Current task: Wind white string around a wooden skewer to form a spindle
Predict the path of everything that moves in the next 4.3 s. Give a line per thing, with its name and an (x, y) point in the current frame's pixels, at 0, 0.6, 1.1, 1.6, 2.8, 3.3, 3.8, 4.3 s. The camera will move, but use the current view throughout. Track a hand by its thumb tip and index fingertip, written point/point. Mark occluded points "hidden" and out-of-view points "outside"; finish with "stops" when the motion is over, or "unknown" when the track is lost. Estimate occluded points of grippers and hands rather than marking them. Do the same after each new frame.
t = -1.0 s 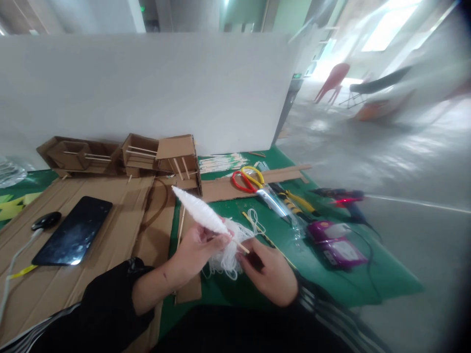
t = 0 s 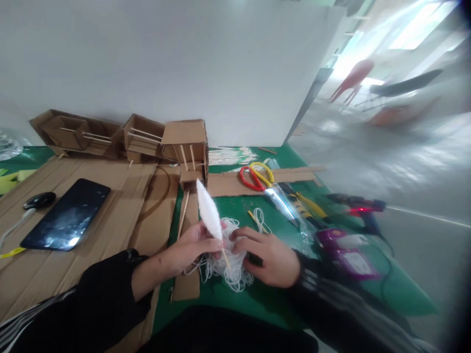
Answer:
wooden skewer wrapped in white string: (210, 217) (214, 216) (210, 213) (215, 215) (218, 218) stops
left hand: (226, 244)/(225, 228) (229, 247)/(227, 229) (223, 244)/(223, 226) (225, 248)/(226, 229) (232, 251)/(230, 232) stops
right hand: (246, 257)/(234, 255) (247, 259)/(244, 264) (245, 256)/(233, 254) (242, 258)/(224, 256) (250, 260)/(244, 263) (243, 260)/(238, 256) (242, 243)/(241, 249) (242, 244)/(239, 246)

